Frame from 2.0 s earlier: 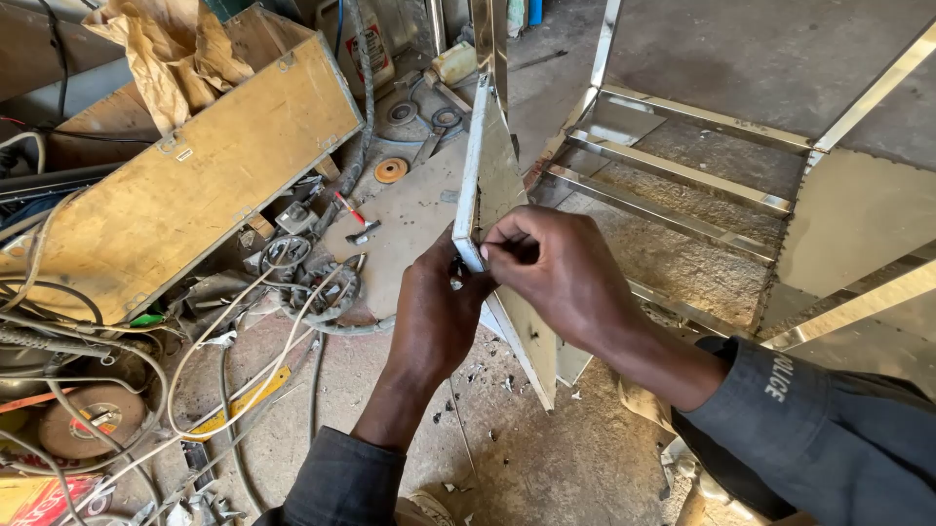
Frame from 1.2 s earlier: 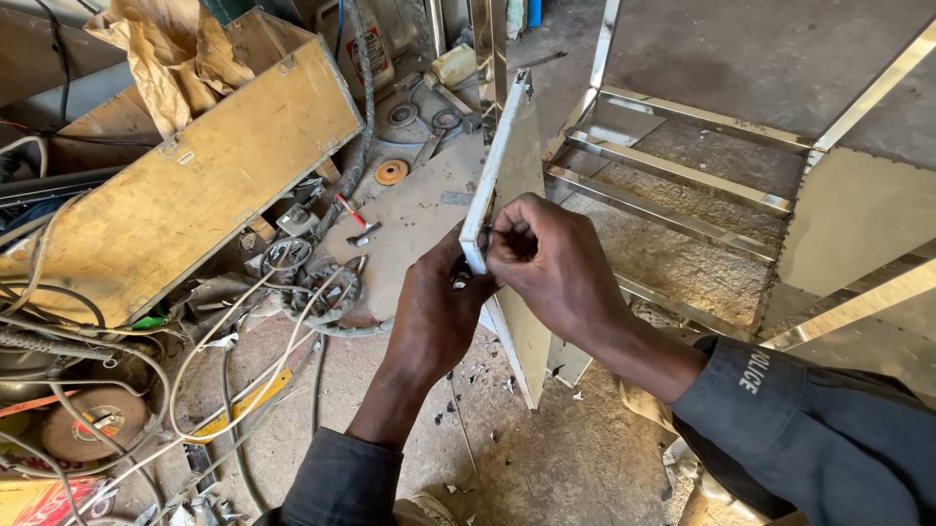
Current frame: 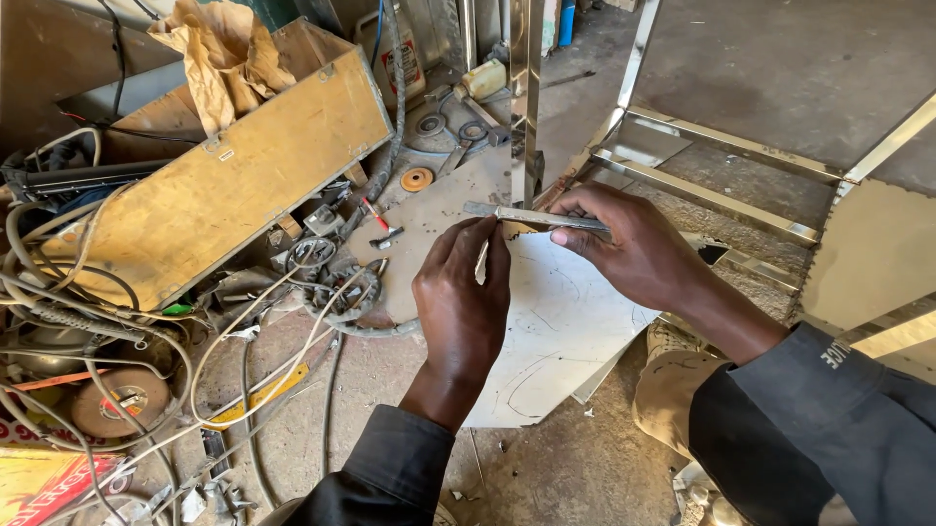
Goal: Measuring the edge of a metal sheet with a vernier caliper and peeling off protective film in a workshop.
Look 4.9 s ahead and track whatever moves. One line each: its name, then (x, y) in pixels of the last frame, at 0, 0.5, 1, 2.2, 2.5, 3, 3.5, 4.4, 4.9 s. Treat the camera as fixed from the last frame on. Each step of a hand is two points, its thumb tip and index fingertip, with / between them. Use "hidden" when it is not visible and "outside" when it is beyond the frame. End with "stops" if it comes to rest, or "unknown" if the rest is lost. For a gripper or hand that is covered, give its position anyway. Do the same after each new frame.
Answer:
metal sheet with white protective film: (548, 314) (544, 315) (546, 316) (540, 320) (538, 320) (525, 325) (521, 327) stops
left hand: (497, 227)/(497, 217) (484, 225)/(493, 223) (491, 231)/(494, 226) (485, 235)/(492, 227) (482, 232)/(493, 231) (485, 238)/(487, 240) (487, 237)/(488, 241) (483, 245)/(487, 246) (488, 247)/(490, 249)
right hand: (561, 231)/(551, 210) (561, 232)/(548, 212) (562, 230)/(548, 214) (559, 233)/(545, 214) (559, 236)/(546, 221) (555, 237)/(543, 219) stops

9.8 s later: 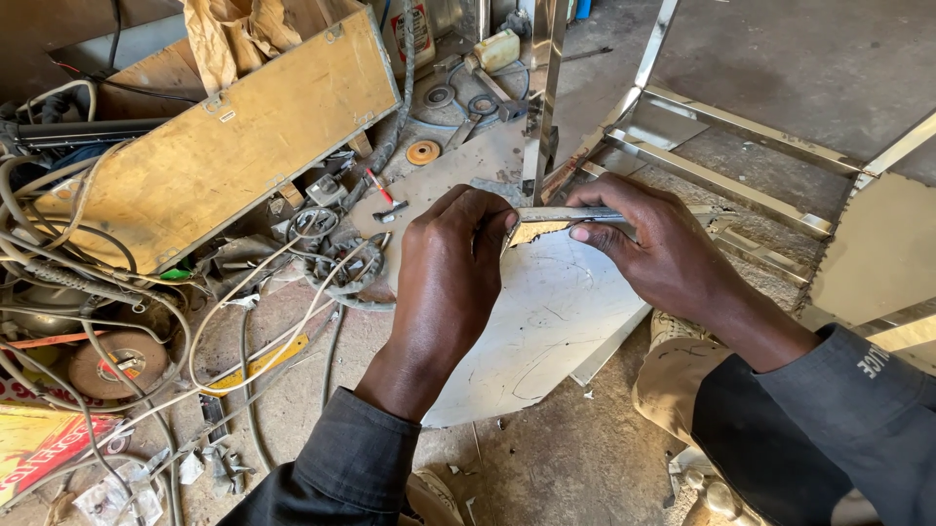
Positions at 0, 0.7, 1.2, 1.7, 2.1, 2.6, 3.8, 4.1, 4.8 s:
metal sheet with white protective film: (540, 313) (535, 313) (536, 313) (534, 314) (536, 313) (532, 315) (557, 319) (563, 319) (565, 320)
left hand: (506, 210)/(511, 216) (506, 218)/(509, 219) (506, 214)/(510, 217) (506, 216)/(509, 219) (498, 215)/(511, 214) (501, 225)/(506, 226) (577, 266)/(565, 254) (579, 267)/(562, 260) (581, 268)/(571, 259)
right hand: (577, 223)/(563, 207) (576, 226)/(561, 213) (574, 224)/(560, 210) (574, 227)/(559, 209) (576, 222)/(561, 209) (575, 227)/(559, 211) (566, 244)/(554, 220) (568, 242)/(556, 222) (565, 247)/(557, 231)

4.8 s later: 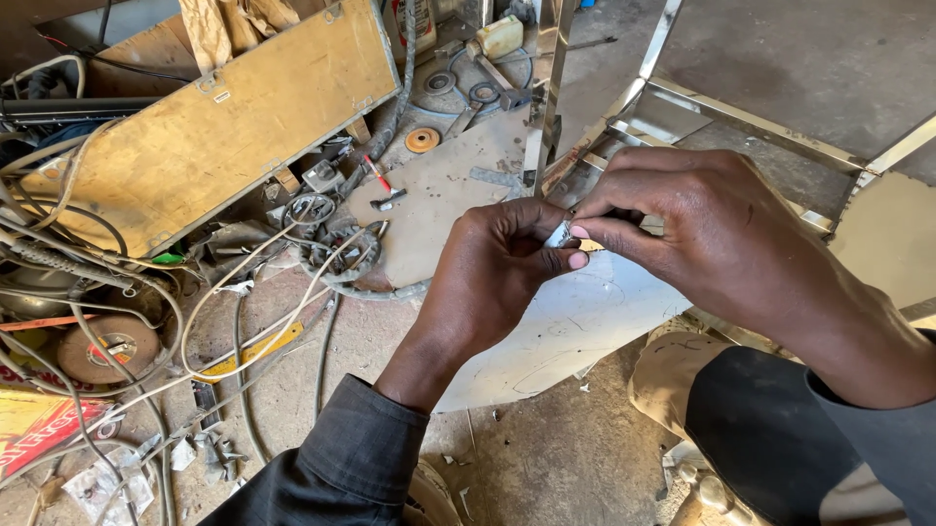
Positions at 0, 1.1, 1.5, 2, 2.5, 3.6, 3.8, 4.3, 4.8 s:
metal sheet with white protective film: (573, 313) (585, 314) (594, 313) (596, 312) (594, 320) (611, 317) (599, 317) (589, 306) (584, 314)
left hand: (591, 260)/(580, 250) (605, 266)/(590, 259) (609, 270)/(591, 264) (608, 274)/(596, 261) (622, 276)/(593, 279) (615, 278)/(603, 270) (620, 282)/(614, 265) (597, 260)/(579, 262) (608, 266)/(587, 266)
right hand: (576, 238)/(568, 220) (589, 238)/(574, 212) (598, 230)/(585, 221) (611, 237)/(585, 222) (616, 254)/(628, 258) (610, 224)/(604, 247) (606, 243)/(609, 256) (618, 239)/(592, 218) (608, 247)/(593, 228)

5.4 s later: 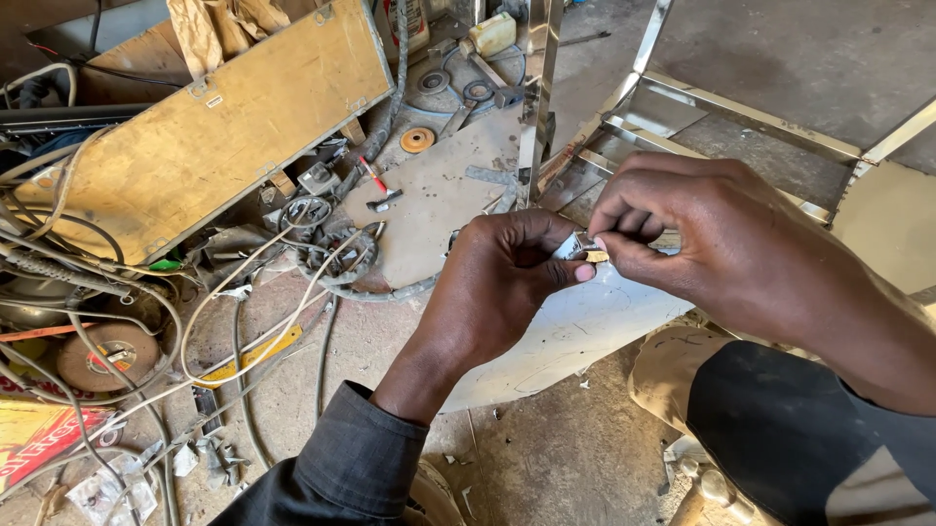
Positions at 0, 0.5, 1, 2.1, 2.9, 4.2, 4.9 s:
metal sheet with white protective film: (579, 317) (584, 318) (581, 319) (571, 315) (578, 314) (590, 315) (602, 317)
left hand: (601, 271)/(580, 272) (603, 272)/(593, 264) (607, 273)/(590, 268) (608, 273)/(593, 266) (605, 268)/(584, 270) (598, 279)/(587, 269) (604, 279)/(601, 271)
right hand: (602, 253)/(588, 239) (594, 244)/(593, 245) (599, 247)/(595, 241) (620, 233)/(608, 226) (626, 213)/(623, 225) (616, 247)/(612, 246) (626, 254)/(606, 239)

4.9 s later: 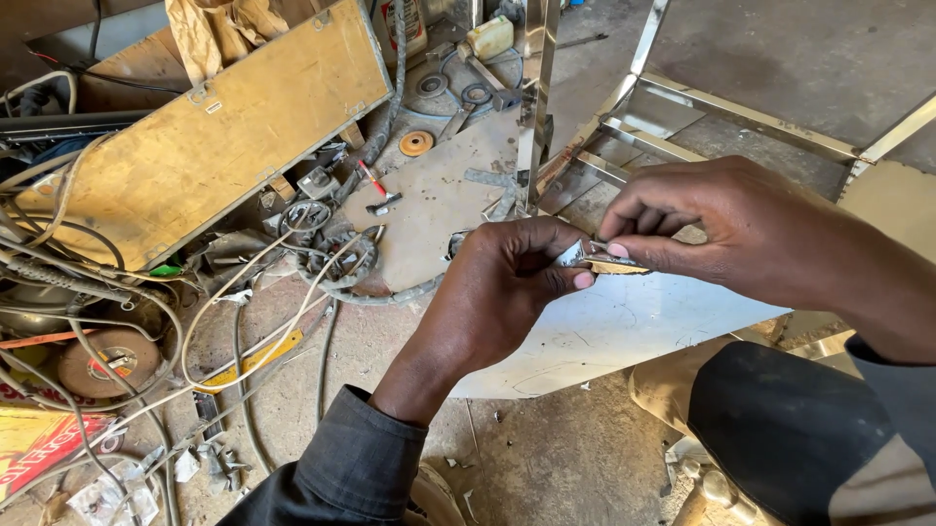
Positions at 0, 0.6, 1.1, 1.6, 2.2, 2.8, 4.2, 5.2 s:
metal sheet with white protective film: (600, 319) (575, 306) (569, 295) (584, 294) (595, 291) (610, 295) (553, 291) (503, 233)
left hand: (601, 280)/(598, 272) (571, 245)/(591, 224) (524, 220)/(547, 172) (555, 213)/(549, 191) (543, 199)/(553, 192) (542, 206)/(552, 197) (543, 271)/(533, 254) (402, 146)/(406, 172)
right hand: (623, 256)/(603, 241) (649, 158)/(652, 151) (605, 193)/(588, 182) (607, 190)/(596, 160) (617, 182)/(606, 148) (602, 189)/(594, 156) (632, 169)/(620, 136) (687, 65)/(658, 55)

